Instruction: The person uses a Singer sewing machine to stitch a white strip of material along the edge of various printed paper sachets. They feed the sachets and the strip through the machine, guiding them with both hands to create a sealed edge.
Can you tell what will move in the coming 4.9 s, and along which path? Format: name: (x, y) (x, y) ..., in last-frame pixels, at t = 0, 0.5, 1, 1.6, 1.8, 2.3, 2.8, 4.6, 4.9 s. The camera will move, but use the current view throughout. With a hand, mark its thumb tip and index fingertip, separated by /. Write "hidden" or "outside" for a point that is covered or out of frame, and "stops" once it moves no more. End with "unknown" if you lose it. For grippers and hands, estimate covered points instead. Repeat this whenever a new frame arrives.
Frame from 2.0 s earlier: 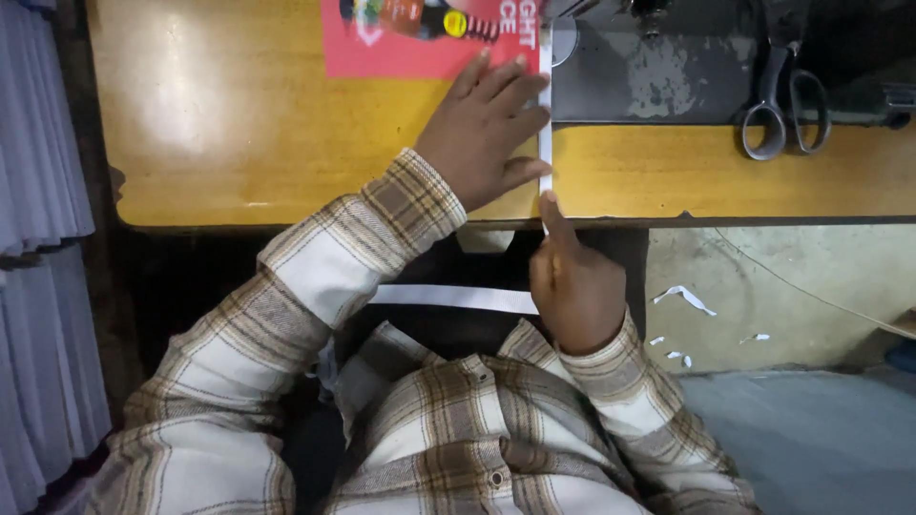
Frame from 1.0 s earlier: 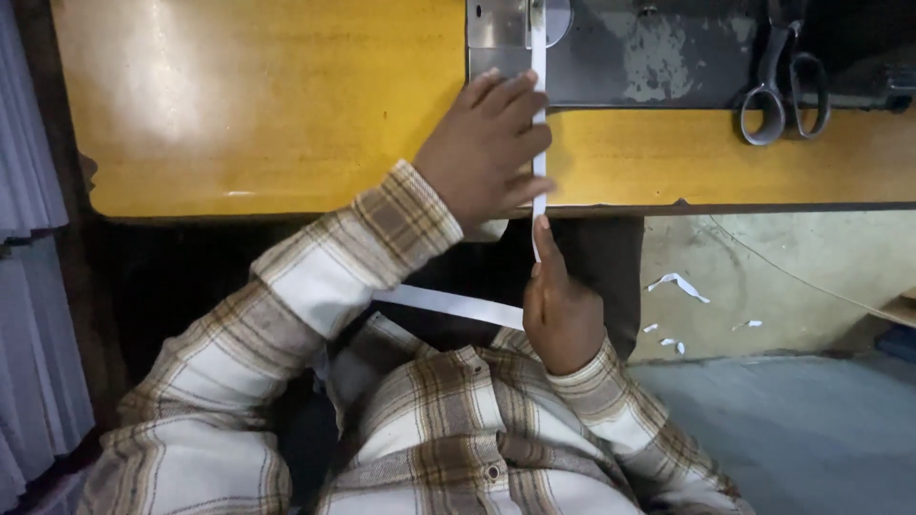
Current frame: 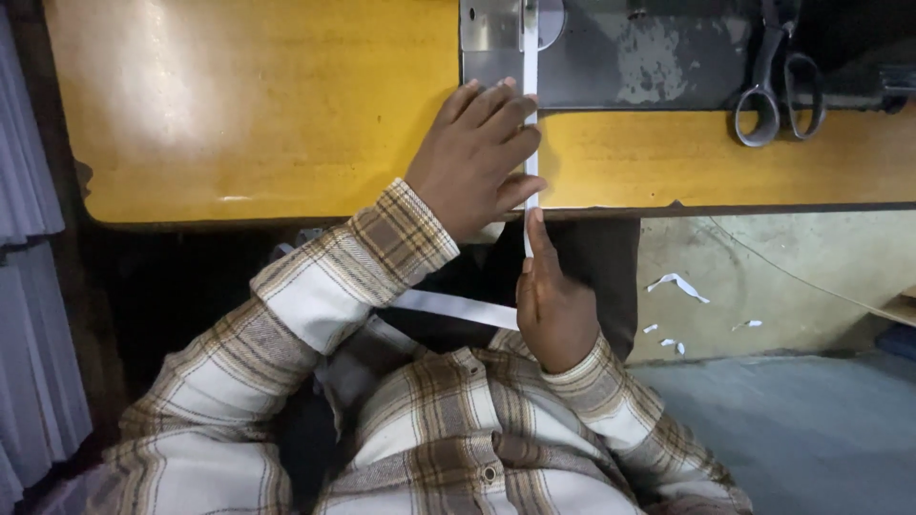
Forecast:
white fabric strip: (531, 172) (533, 164) (536, 150) (539, 133) (539, 127) (528, 137) (547, 129) (548, 122) (502, 170)
metal scissors: (776, 72) (776, 72) (776, 72) (776, 72) (776, 72) (769, 63) (801, 64) (753, 50) (763, 44)
left hand: (543, 183)/(532, 141) (542, 138)/(534, 92) (520, 131)/(539, 114) (521, 102)/(530, 84) (524, 102)/(530, 73) outside outside outside (547, 37)/(519, 38)
right hand: (528, 267)/(536, 218) (538, 240)/(541, 192) (549, 191)/(537, 141) (548, 153)/(540, 101) (551, 143)/(538, 91) (772, 117)/(798, 102) (800, 77)/(780, 82) (750, 75)/(782, 32) (736, 104)/(766, 64)

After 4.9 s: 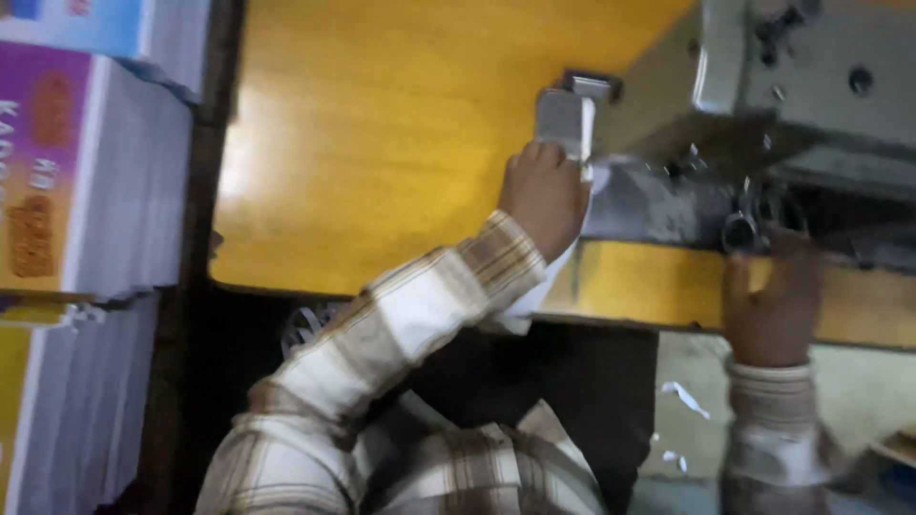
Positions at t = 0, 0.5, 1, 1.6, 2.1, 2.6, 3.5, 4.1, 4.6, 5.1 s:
white fabric strip: (548, 282) (591, 309) (582, 300) (582, 279) (580, 278) (584, 274) (586, 263) (587, 268) stops
left hand: (595, 190)/(572, 185) (583, 452)/(573, 451) (582, 270)/(592, 235) (597, 262)/(593, 214) (593, 261)/(589, 219) (561, 233)/(597, 220) (577, 240)/(583, 216) (598, 249)/(587, 216) (601, 251)/(586, 222) (600, 252)/(595, 219)
right hand: (742, 257)/(764, 232) (604, 333)/(597, 281) (580, 333)/(593, 293) (585, 336)/(591, 296) (582, 337)/(588, 298) (592, 340)/(594, 298) (585, 346)/(596, 294) (581, 343)/(595, 293) (581, 348)/(600, 300) (575, 344)/(595, 305)

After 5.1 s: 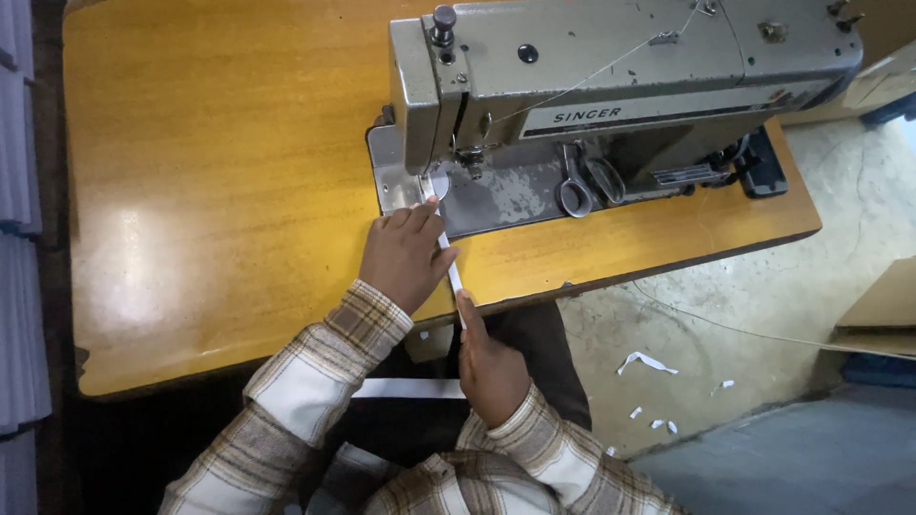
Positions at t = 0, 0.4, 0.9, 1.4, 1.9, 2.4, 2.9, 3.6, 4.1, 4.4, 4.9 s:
left hand: (456, 250)/(443, 224) (456, 252)/(443, 226) (458, 263)/(445, 230) (460, 270)/(448, 246) (459, 276)/(446, 262) (460, 282)/(446, 263) (457, 263)/(448, 255) (457, 265)/(449, 240) (463, 279)/(448, 242) (461, 279)/(448, 243) (459, 280)/(449, 257)
right hand: (465, 339)/(465, 298) (464, 341)/(465, 299) (467, 341)/(466, 299) (465, 340)/(466, 298) (466, 340)/(465, 297) (463, 340)/(465, 298) (463, 341)/(465, 299) (462, 339)/(464, 298) (469, 345)/(465, 308) (473, 356)/(466, 312) (475, 355)/(468, 312)

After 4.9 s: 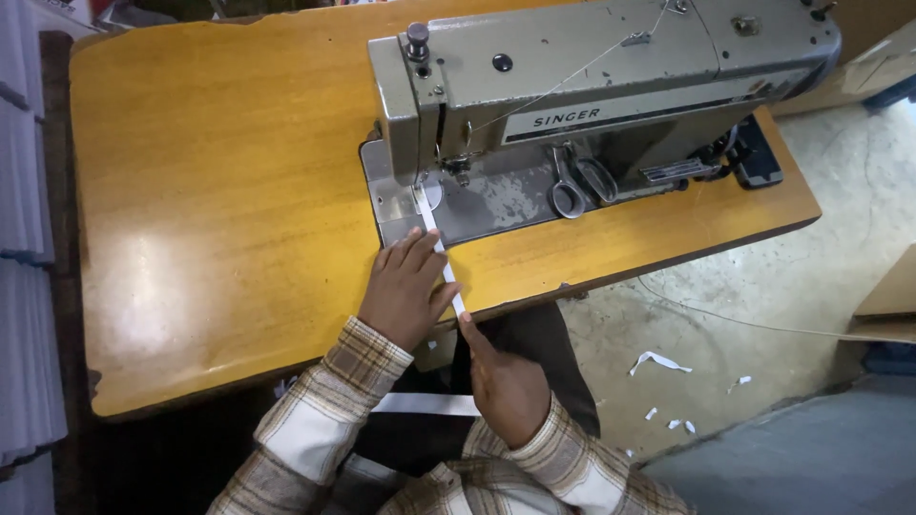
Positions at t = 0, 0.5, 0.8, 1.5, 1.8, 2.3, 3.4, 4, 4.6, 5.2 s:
left hand: (456, 285)/(445, 263) (461, 291)/(447, 257) (460, 292)/(447, 263) (456, 289)/(445, 274) (458, 291)/(447, 265) (461, 288)/(443, 264) (450, 273)/(434, 247) (457, 289)/(444, 266) (451, 307)/(449, 294) (451, 310)/(453, 301)
right hand: (477, 359)/(467, 316) (475, 359)/(465, 315) (472, 358)/(466, 314) (477, 358)/(466, 317) (478, 360)/(465, 318) (475, 358)/(460, 316) (465, 344)/(450, 302) (468, 348)/(461, 312) stops

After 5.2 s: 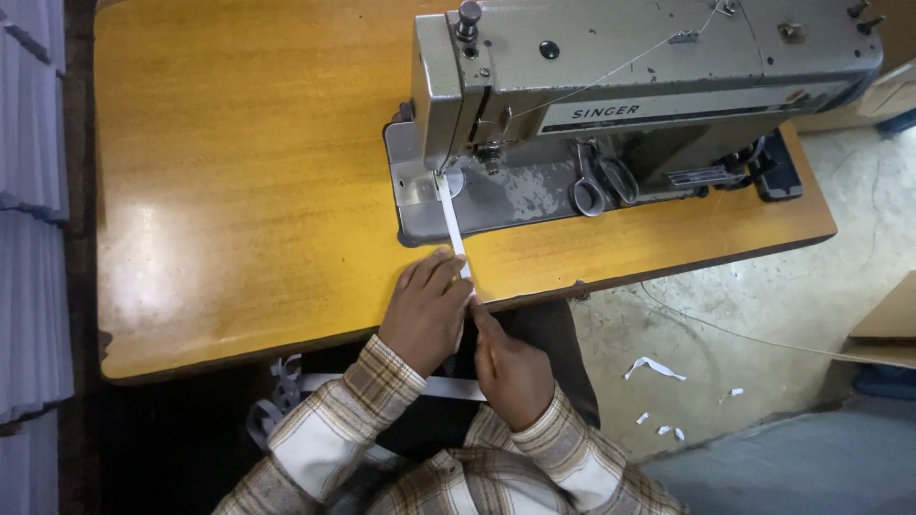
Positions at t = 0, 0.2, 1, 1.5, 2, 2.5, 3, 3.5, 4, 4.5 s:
left hand: (467, 297)/(468, 289) (473, 296)/(468, 288) (473, 280)/(464, 253) (469, 278)/(464, 255) (470, 278)/(463, 253) (470, 278)/(463, 252) (470, 278)/(464, 252) (469, 279)/(462, 260) stops

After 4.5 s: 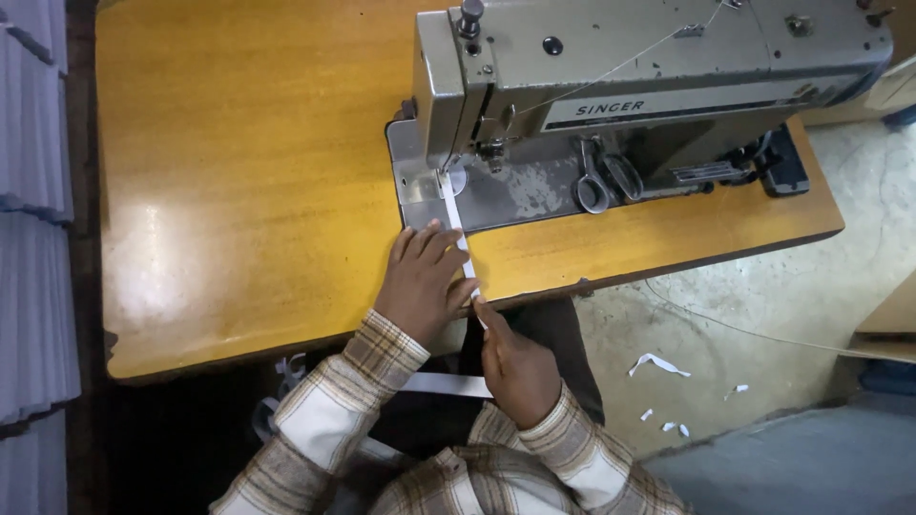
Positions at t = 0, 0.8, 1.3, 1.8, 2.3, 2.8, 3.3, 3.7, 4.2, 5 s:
left hand: (473, 280)/(468, 261) (475, 281)/(468, 261) (473, 280)/(466, 263) (477, 277)/(465, 256) (470, 262)/(458, 243) (472, 264)/(459, 240) (478, 276)/(462, 252) (472, 261)/(458, 239) (469, 240)/(454, 216) (473, 277)/(464, 246)
right hand: (488, 336)/(481, 300) (491, 336)/(481, 302) (492, 340)/(481, 304) (491, 338)/(476, 297) (484, 327)/(472, 287) (482, 326)/(472, 287) (483, 334)/(470, 296) (479, 324)/(467, 285) (474, 314)/(464, 271) (480, 329)/(475, 289)

